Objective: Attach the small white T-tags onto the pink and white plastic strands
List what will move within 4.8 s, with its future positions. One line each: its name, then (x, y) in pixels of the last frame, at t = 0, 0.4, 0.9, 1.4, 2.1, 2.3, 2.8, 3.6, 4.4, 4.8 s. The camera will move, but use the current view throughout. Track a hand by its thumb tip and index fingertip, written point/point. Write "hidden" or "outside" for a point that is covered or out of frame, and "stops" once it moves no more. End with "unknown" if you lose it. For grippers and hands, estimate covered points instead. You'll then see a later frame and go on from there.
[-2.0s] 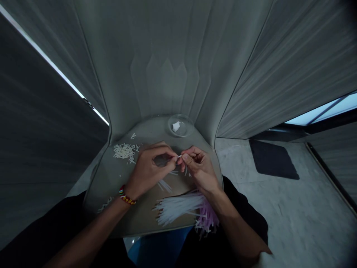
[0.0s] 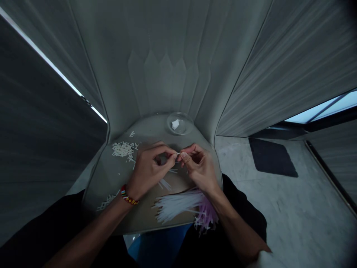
left hand: (175, 155)/(177, 157) (174, 155)/(177, 158) (175, 155)/(177, 157) (175, 154)/(177, 156) (175, 154)/(177, 157) (175, 155)/(176, 158) (175, 153)/(178, 151) (175, 154)/(176, 149) (175, 157)/(180, 159) (174, 155)/(180, 154)

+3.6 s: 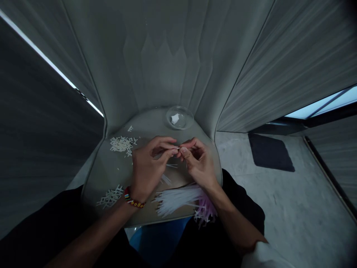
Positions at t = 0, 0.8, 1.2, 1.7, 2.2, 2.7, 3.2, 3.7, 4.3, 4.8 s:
left hand: (175, 149)/(176, 144) (175, 152)/(180, 154) (174, 150)/(180, 148) (175, 151)/(180, 153) (174, 152)/(179, 154) (174, 152)/(178, 158) (175, 153)/(180, 157) stops

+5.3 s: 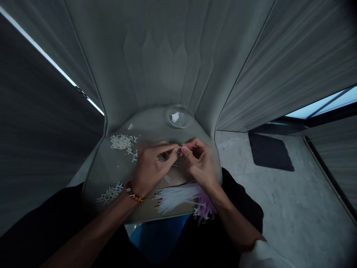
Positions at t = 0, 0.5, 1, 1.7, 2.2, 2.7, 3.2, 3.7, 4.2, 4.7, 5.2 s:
left hand: (176, 150)/(181, 152) (176, 150)/(181, 151) (177, 151)/(182, 150) (175, 149)/(180, 144) (168, 152)/(173, 153) (176, 150)/(181, 152) (174, 152)/(178, 155) (175, 154)/(179, 157) (175, 154)/(178, 159) (176, 151)/(178, 156) (174, 149)/(176, 155)
right hand: (181, 147)/(184, 151) (182, 146)/(184, 150) (180, 149)/(183, 153) (181, 148)/(182, 152) (175, 153)/(179, 157) (182, 146)/(183, 150) (180, 149)/(182, 152) (179, 150)/(182, 154) (178, 151)/(181, 155) (179, 148)/(181, 150) (179, 148)/(178, 145)

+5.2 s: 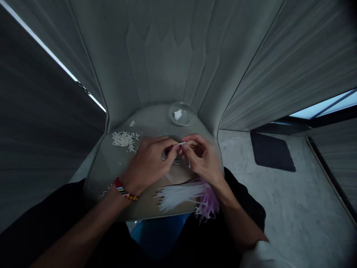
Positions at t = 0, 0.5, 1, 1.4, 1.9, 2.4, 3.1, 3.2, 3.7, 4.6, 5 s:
pink and white plastic strand: (182, 144) (181, 153) (182, 151) (178, 152) (177, 154) (178, 154) (180, 156) (180, 156) (179, 156) (167, 139) (160, 126)
left hand: (177, 147)/(179, 153) (175, 149)/(179, 152) (174, 147)/(178, 150) (175, 147)/(177, 148) (176, 149)/(179, 147) (175, 149)/(174, 153) (175, 151)/(177, 153) (175, 151)/(177, 153) (175, 152)/(176, 155) (163, 130)/(166, 128) (163, 117)/(164, 116)
right hand: (182, 146)/(181, 143) (182, 150)/(181, 151) (181, 147)/(178, 149) (180, 148)/(174, 153) (181, 149)/(175, 151) (182, 150)/(176, 153) (182, 152)/(176, 156) (182, 152)/(177, 156) (182, 153)/(175, 155) (182, 141)/(175, 134) (173, 147)/(171, 146)

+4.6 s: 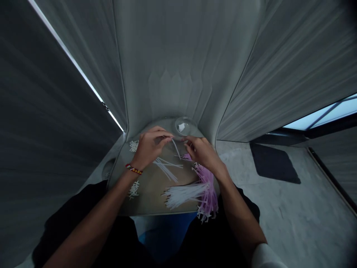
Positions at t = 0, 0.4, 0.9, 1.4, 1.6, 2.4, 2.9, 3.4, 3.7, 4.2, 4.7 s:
pink and white plastic strand: (175, 144) (169, 135) (166, 136) (165, 137) (166, 138) (176, 150) (166, 147) (169, 148) stops
small white T-tag: hidden hidden hidden hidden hidden (181, 142) (176, 145) (179, 147) (181, 147) (181, 149) (181, 150)
short pink plastic strand: hidden hidden hidden (186, 137) (191, 134) (194, 135) (187, 145) (186, 147) (186, 148) stops
left hand: (172, 138)/(174, 136) (172, 128)/(172, 127) (183, 122)/(183, 122) (181, 122)/(181, 123) (182, 121)/(181, 123) (183, 141)/(181, 142) (177, 145)/(174, 143) (180, 147)/(177, 146) (182, 148)/(179, 147) stops
right hand: (185, 147)/(180, 141) (178, 153)/(176, 153) (178, 152)/(175, 153) (186, 141)/(183, 140) (191, 136)/(187, 135) (194, 136)/(192, 137) (186, 145)/(186, 147) (184, 148)/(184, 150) (184, 149)/(185, 151) (183, 150)/(184, 152) (183, 151)/(182, 153)

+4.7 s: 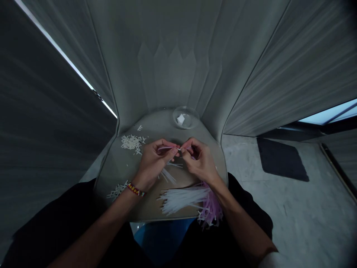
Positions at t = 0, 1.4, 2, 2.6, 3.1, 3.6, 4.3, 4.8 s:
pink and white plastic strand: (167, 148) (167, 151) (170, 145) (174, 151) (174, 149) (175, 149) (176, 151) (176, 152)
left hand: (181, 148)/(177, 148) (178, 149)/(175, 150) (178, 145)/(177, 145) (174, 141)/(179, 142) (177, 145)/(176, 156) (176, 145)/(172, 159) (177, 146)/(173, 161) (177, 147)/(174, 161)

